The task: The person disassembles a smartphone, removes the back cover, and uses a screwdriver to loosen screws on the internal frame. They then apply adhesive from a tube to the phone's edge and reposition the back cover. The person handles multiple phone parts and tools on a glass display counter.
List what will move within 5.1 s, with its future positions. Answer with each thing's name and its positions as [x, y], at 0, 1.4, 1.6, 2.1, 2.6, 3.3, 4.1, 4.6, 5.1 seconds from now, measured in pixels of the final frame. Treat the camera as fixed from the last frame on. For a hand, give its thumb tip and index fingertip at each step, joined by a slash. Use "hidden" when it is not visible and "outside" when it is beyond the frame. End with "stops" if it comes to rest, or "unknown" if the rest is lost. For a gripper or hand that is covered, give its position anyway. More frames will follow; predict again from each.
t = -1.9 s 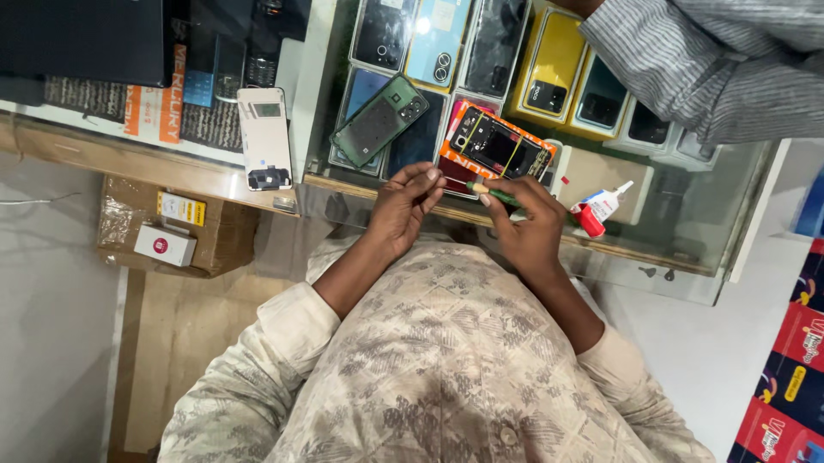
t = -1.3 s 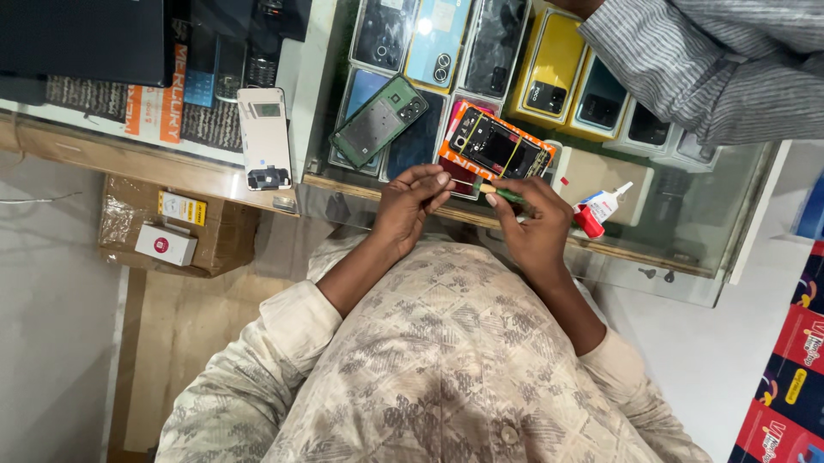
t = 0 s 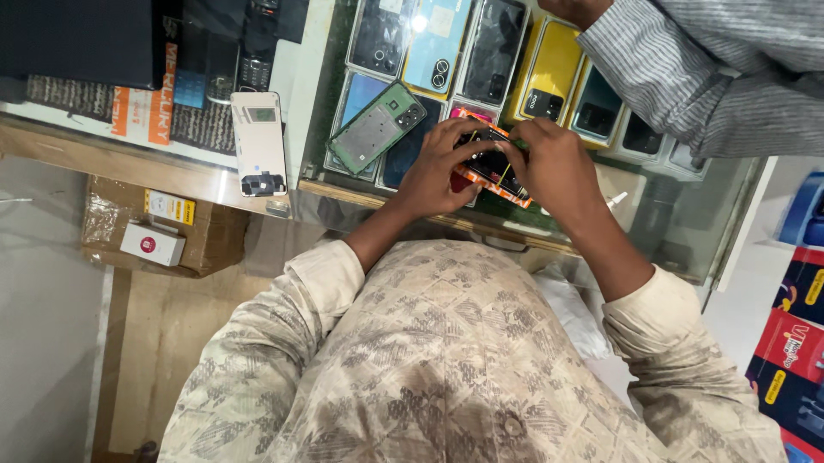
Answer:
green-handled screwdriver: [514, 140] [491, 149] [489, 151] [484, 156] [479, 161] [480, 163] [481, 185] [483, 194] [482, 195]
left hand: [477, 189]/[498, 144] [346, 134]/[344, 127] [363, 133]/[362, 127] [373, 134]/[368, 130] [368, 135]/[360, 133] [395, 152]/[392, 146] [424, 161]/[424, 157] [427, 168]/[427, 164] [430, 171]/[430, 167]
right hand: [500, 146]/[515, 138] [488, 159]/[502, 145] [486, 164]/[501, 150] [477, 169]/[488, 158] [478, 172]/[491, 162] [475, 171]/[484, 158] [473, 187]/[480, 176] [477, 189]/[479, 186] [476, 197]/[480, 185]

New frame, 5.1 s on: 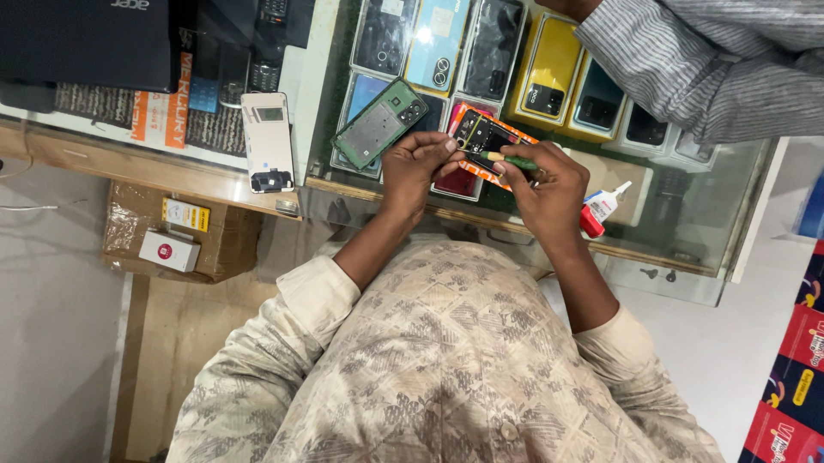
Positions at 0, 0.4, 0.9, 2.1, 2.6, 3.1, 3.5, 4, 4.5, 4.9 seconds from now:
green-handled screwdriver: [507, 159] [510, 160] [525, 160] [503, 142] [496, 143] hidden hidden hidden hidden hidden
left hand: [448, 143]/[447, 139] [452, 145]/[451, 141] [451, 144]/[454, 139] [473, 191]/[485, 144] [470, 188]/[483, 145] [433, 164]/[440, 147] [362, 139]/[361, 132] [394, 128]/[387, 124] [391, 124]/[384, 121] [388, 124]/[384, 125]
right hand: [500, 162]/[505, 148] [505, 162]/[510, 150] [518, 159]/[523, 149] [495, 151]/[506, 140] [490, 154]/[501, 141] [484, 148]/[497, 139] [479, 145]/[498, 137] [477, 147]/[497, 139] stops

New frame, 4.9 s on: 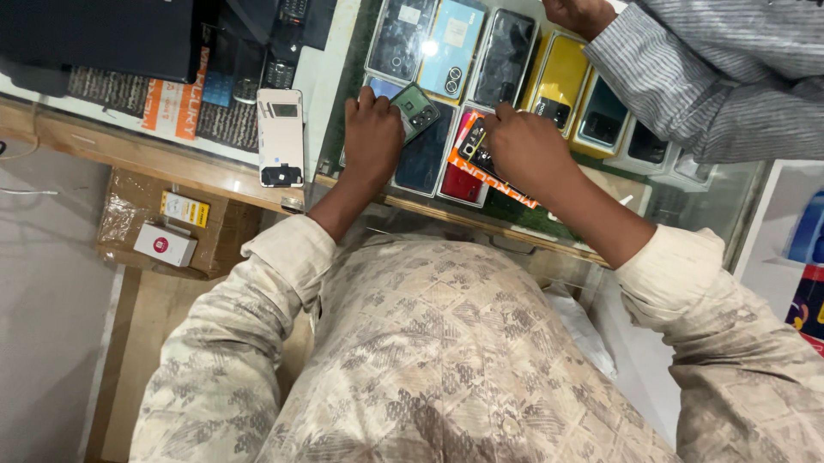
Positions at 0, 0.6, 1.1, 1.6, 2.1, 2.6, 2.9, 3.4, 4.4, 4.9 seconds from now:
green-handled screwdriver: hidden hidden hidden [516, 189] [522, 199] [530, 212] [550, 216] [566, 167] [550, 164] [539, 160]
left hand: [394, 120]/[390, 121] [416, 125]/[412, 122] [437, 142]/[436, 141] [452, 160]/[454, 159] [460, 170]/[460, 168] [473, 183]/[475, 178] [486, 185]/[488, 172] [512, 202]/[539, 154] [502, 209]/[529, 165] [498, 206]/[527, 163]
right hand: [483, 146]/[498, 134] [489, 149]/[501, 138] [488, 147]/[495, 139] [508, 188]/[516, 177] [513, 199]/[522, 187] [524, 208]/[527, 200] [545, 214]/[550, 207] [555, 167]/[570, 164] [537, 165]/[553, 163] [532, 169]/[542, 159]

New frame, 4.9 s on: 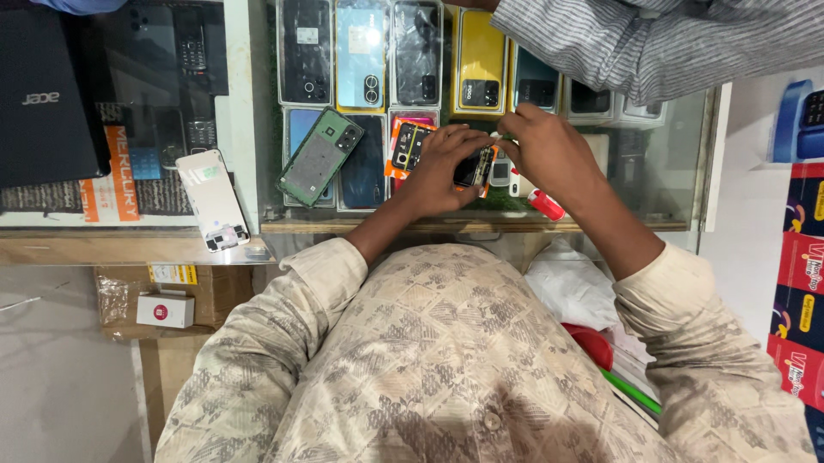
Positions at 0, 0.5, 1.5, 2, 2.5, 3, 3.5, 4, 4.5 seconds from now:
green-handled screwdriver: [502, 135] [494, 135] [502, 130] [501, 130] [499, 123] [496, 121] [487, 118] [491, 117] [494, 121]
left hand: [476, 192]/[492, 140] [473, 188]/[485, 137] [274, 165]/[273, 160] [301, 160]/[297, 158] [298, 153]/[293, 154] [351, 157]/[343, 153] [407, 164]/[406, 159] [420, 177]/[420, 169] [420, 174]/[421, 168]
right hand: [497, 146]/[505, 132] [496, 145]/[504, 130] [500, 138]/[516, 120] [498, 139]/[512, 123] [495, 130]/[513, 114] [497, 124]/[513, 116] [490, 122]/[505, 114] [490, 126]/[508, 118] [497, 126]/[509, 121]

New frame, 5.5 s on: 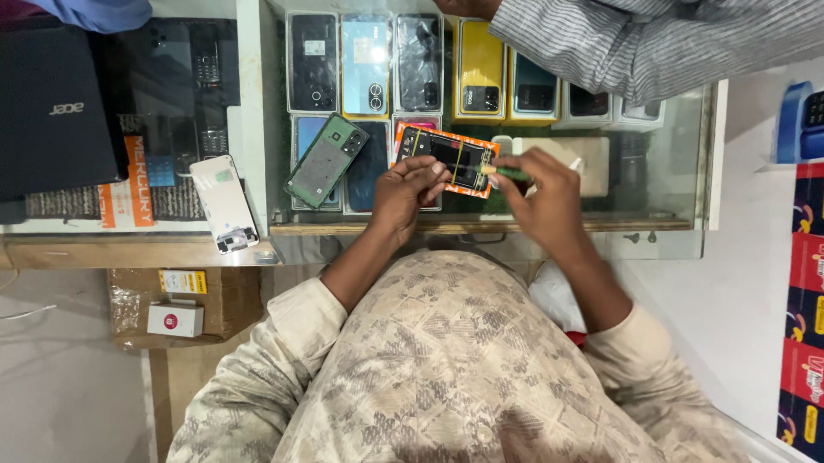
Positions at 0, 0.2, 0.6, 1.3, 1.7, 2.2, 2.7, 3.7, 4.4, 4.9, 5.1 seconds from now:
green-handled screwdriver: [502, 171] [500, 193] [503, 202] [534, 167] [520, 149] [519, 148] [515, 149] stops
left hand: [435, 167]/[433, 162] [434, 176]/[433, 171] [442, 185]/[441, 180] [464, 199]/[464, 153] [488, 200]/[506, 149] [486, 199]/[503, 148] [485, 198]/[499, 149] [372, 177]/[363, 157] [338, 164]/[332, 160] [340, 162]/[335, 162] [348, 162]/[340, 161]
right hand: [491, 177]/[497, 161] [489, 195]/[493, 182] [494, 204]/[499, 191] [524, 168]/[534, 160] [509, 155]/[521, 145] [507, 153]/[520, 145] [505, 156]/[516, 145] [508, 154]/[530, 146] [510, 153]/[528, 142] [509, 151]/[528, 142] [506, 152]/[522, 140]

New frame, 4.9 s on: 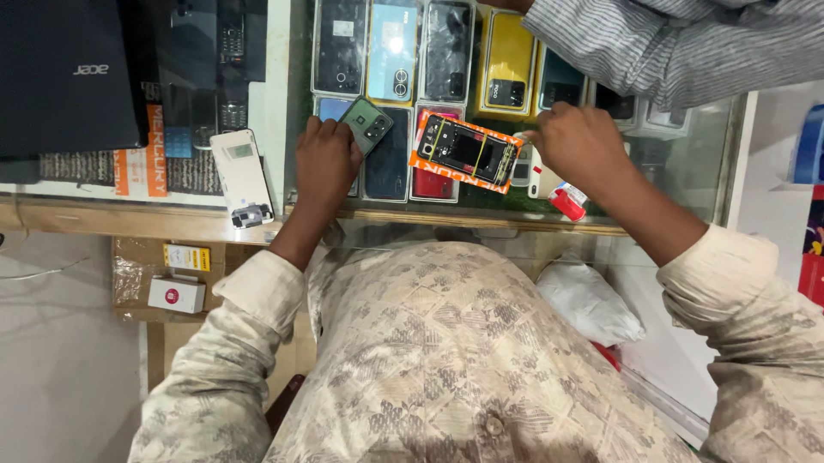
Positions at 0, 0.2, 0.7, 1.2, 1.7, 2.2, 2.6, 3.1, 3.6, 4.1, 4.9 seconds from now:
green-handled screwdriver: [528, 135] [532, 139] [526, 137] [525, 136] [525, 136] [526, 141] [538, 156] [525, 217] [530, 224] [546, 211] [546, 182]
left hand: [354, 142]/[349, 141] [362, 143]/[354, 140] [427, 170]/[424, 162] [443, 177]/[440, 168] [450, 179]/[448, 171] [449, 181]/[447, 172] [458, 181]/[456, 173] [464, 200]/[462, 192] [468, 208]/[467, 200] [483, 213]/[484, 185] [500, 223]/[525, 184]
right hand: [529, 143]/[549, 134] [527, 144]/[543, 132] [527, 144]/[548, 136] [524, 142]/[547, 137] [525, 146]/[546, 139] [531, 146]/[538, 135] [528, 164]/[535, 151] [516, 219]/[524, 205] [520, 222]/[526, 214] [536, 212]/[543, 200] [536, 188]/[546, 179]

